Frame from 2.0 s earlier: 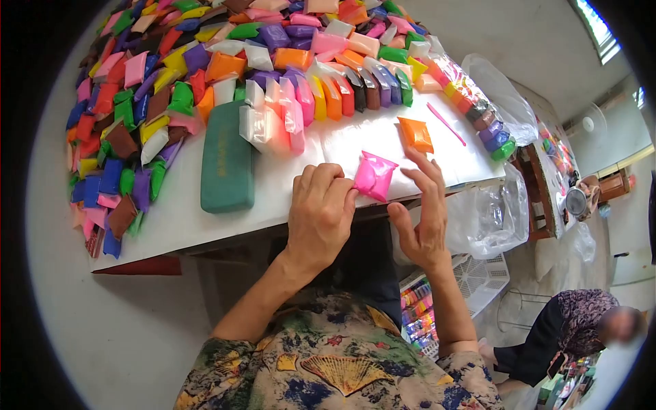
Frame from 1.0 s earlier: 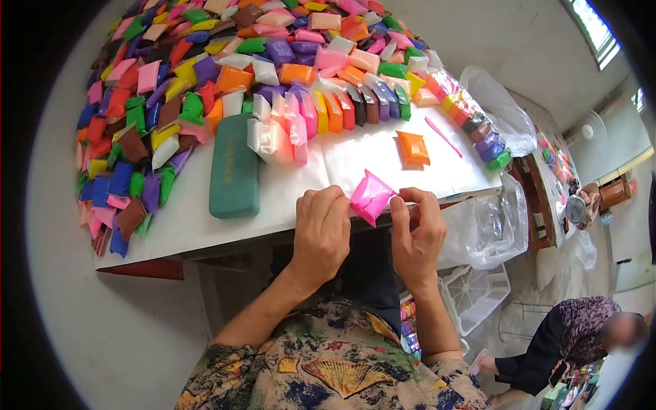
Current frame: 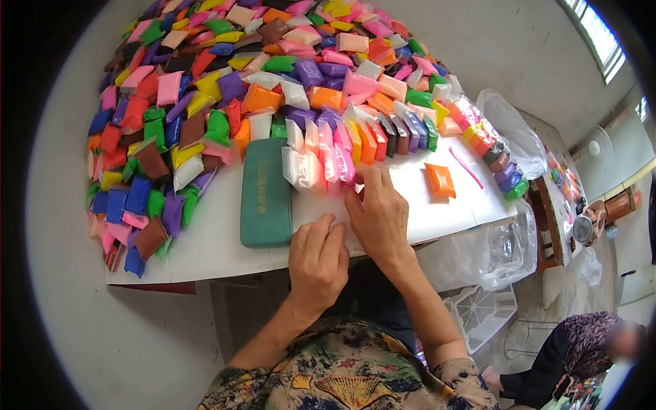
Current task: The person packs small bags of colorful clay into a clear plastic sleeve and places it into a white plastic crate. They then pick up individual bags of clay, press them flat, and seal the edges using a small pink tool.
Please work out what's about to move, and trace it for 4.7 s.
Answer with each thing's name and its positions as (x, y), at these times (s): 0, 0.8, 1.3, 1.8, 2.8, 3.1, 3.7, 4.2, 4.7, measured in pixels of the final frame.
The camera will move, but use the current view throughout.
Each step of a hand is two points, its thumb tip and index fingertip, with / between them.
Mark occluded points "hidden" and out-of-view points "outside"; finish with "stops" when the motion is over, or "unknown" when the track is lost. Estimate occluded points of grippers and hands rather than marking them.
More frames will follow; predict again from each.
yellow clay bag: (187, 154) (187, 154) hidden hidden (394, 222) (377, 223) (390, 224) stops
left hand: (339, 243)/(339, 224) (284, 236)/(285, 218) (179, 137)/(178, 131) (200, 149)/(180, 131) (391, 245)/(405, 172) (367, 259)/(376, 205) (380, 256)/(371, 234) (379, 245)/(377, 237) (377, 245)/(378, 237)
right hand: (350, 187)/(357, 171) (368, 202)/(376, 186) (377, 210)/(381, 196) (375, 213)/(378, 206) (414, 232)/(419, 202) (378, 247)/(381, 209) (415, 245)/(422, 217) (404, 241)/(413, 237) (412, 244)/(420, 237)

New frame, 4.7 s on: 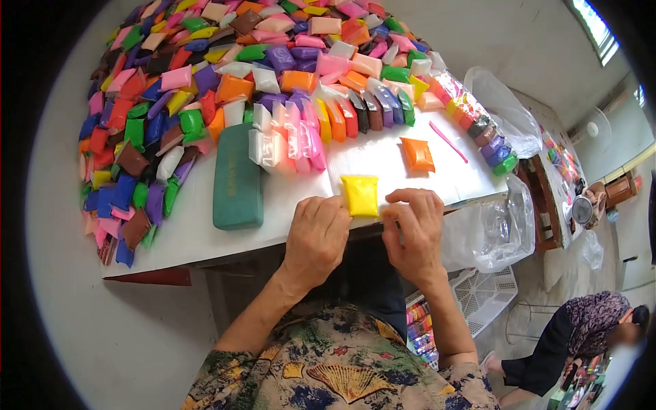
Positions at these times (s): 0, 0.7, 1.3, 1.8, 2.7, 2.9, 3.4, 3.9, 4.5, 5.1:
yellow clay bag: (361, 196) (359, 180) (328, 147) stops
orange clay bag: (235, 89) (235, 89) (235, 89) (235, 89) (235, 89) (237, 90) (240, 70) (416, 188) (393, 177) (375, 168)
left hand: (347, 222)/(347, 214) (343, 224)/(347, 204) (328, 209)/(325, 193) (325, 217)/(329, 201) (215, 74)/(207, 73) (227, 83)/(214, 91) (220, 60)/(219, 62) (382, 182)/(392, 162) (360, 200)/(364, 186) (359, 198)/(361, 183)
right hand: (386, 220)/(392, 212) (357, 196)/(373, 159) (340, 168)/(333, 129) (348, 171)/(347, 140) (369, 174)/(370, 164) (370, 174)/(370, 165) (367, 175)/(371, 159) (408, 197)/(431, 167) (362, 201)/(375, 169) (352, 200)/(372, 166)

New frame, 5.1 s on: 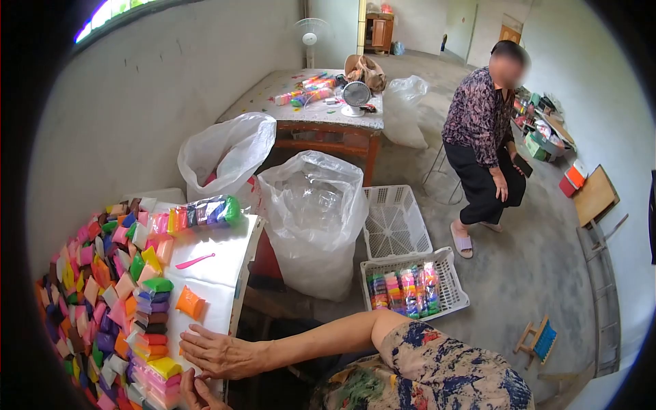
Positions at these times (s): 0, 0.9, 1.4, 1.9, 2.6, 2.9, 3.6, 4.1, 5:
orange clay bag: (184, 348) (188, 356) (191, 349) (193, 350) (186, 354) (171, 353) (174, 358) (170, 353) (169, 354)
left hand: (195, 378)/(188, 369) (200, 381)/(183, 374) (202, 369)/(195, 372) (206, 374)/(202, 377) (210, 386)/(196, 381) (203, 386)/(185, 378) (201, 388)/(186, 383) (206, 387)/(190, 381) outside
right hand: (204, 374)/(183, 350) (206, 370)/(174, 353) (206, 351)/(202, 345) (209, 350)/(209, 349) (189, 369)/(186, 346) (181, 369)/(162, 343) (188, 369)/(161, 351) (181, 365)/(162, 348) (185, 361)/(170, 348)

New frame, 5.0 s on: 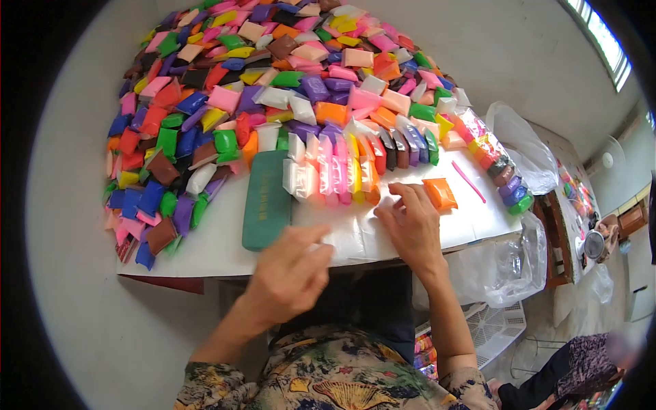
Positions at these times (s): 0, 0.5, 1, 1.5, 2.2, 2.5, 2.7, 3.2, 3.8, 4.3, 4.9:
red clay bag: (243, 128) (243, 128) (243, 113) (404, 232) (387, 238) (387, 240) (401, 233) (401, 231) (402, 231) (406, 230) (425, 229)
left hand: (319, 262)/(326, 245) (194, 98)/(202, 92) (250, 116)/(237, 113) (388, 251)/(403, 230) (370, 248)/(375, 227) (379, 251)/(378, 238) (381, 249)/(380, 241) (383, 249)/(383, 243) (380, 253)/(385, 243) (396, 244)/(395, 224) (413, 237)/(421, 219)
right hand: (381, 209)/(391, 187) (383, 217)/(391, 206) (385, 215)/(391, 205) (434, 231)/(437, 206) (391, 255)/(386, 221) (389, 258)/(385, 225) (409, 258)/(419, 229) (413, 251)/(420, 248) (413, 255)/(420, 252) (423, 225)/(429, 209) (468, 183)/(471, 177)

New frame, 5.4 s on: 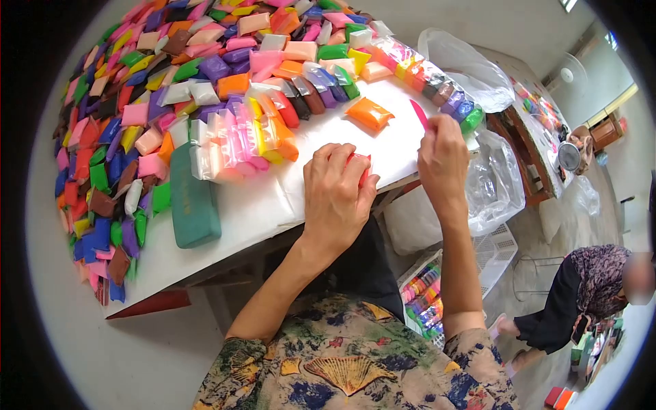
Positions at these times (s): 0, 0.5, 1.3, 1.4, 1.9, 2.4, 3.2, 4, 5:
red clay bag: (362, 169) (374, 184) (375, 182) (375, 182) (374, 182) (372, 183) (372, 183) (370, 184) (374, 175)
small pink tool: (422, 117) (409, 178) stops
left hand: (369, 180)/(365, 165) (381, 198)/(378, 183) (377, 192)/(377, 184) (378, 191)/(379, 185) (377, 190)/(377, 184) stops
right hand: (432, 130)/(430, 123) (391, 182)/(388, 187) (393, 184)/(388, 185) (393, 184)/(388, 185) (390, 185)/(382, 188) (391, 184)/(382, 189) (391, 185)/(382, 189) (393, 182)/(381, 189) (385, 182)/(377, 186)

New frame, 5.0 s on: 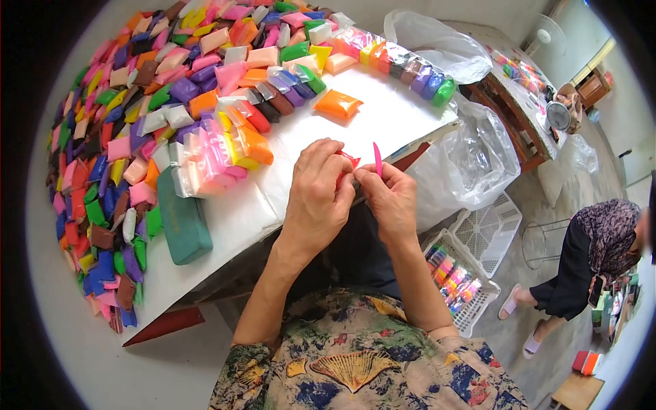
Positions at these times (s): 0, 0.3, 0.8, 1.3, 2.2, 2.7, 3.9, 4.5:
red clay bag: (346, 164) (340, 154) (339, 153) (333, 152) stops
small pink tool: (378, 161) (374, 160) (371, 166) (368, 175) (359, 169) (357, 166) (356, 162) (351, 166)
left hand: (349, 178)/(347, 170) (341, 172)/(341, 161) (348, 178)/(347, 163) (339, 180)/(347, 165) (337, 178)/(346, 166) (338, 175)/(342, 169) (332, 176)/(339, 170) (332, 176)/(339, 171)
right hand: (360, 168)/(353, 173) (357, 166)/(352, 171) (359, 167)/(360, 175) (374, 185)/(379, 176) (373, 181)/(373, 166) (374, 174)/(375, 163) (372, 156)/(370, 158) (368, 172)/(367, 163)

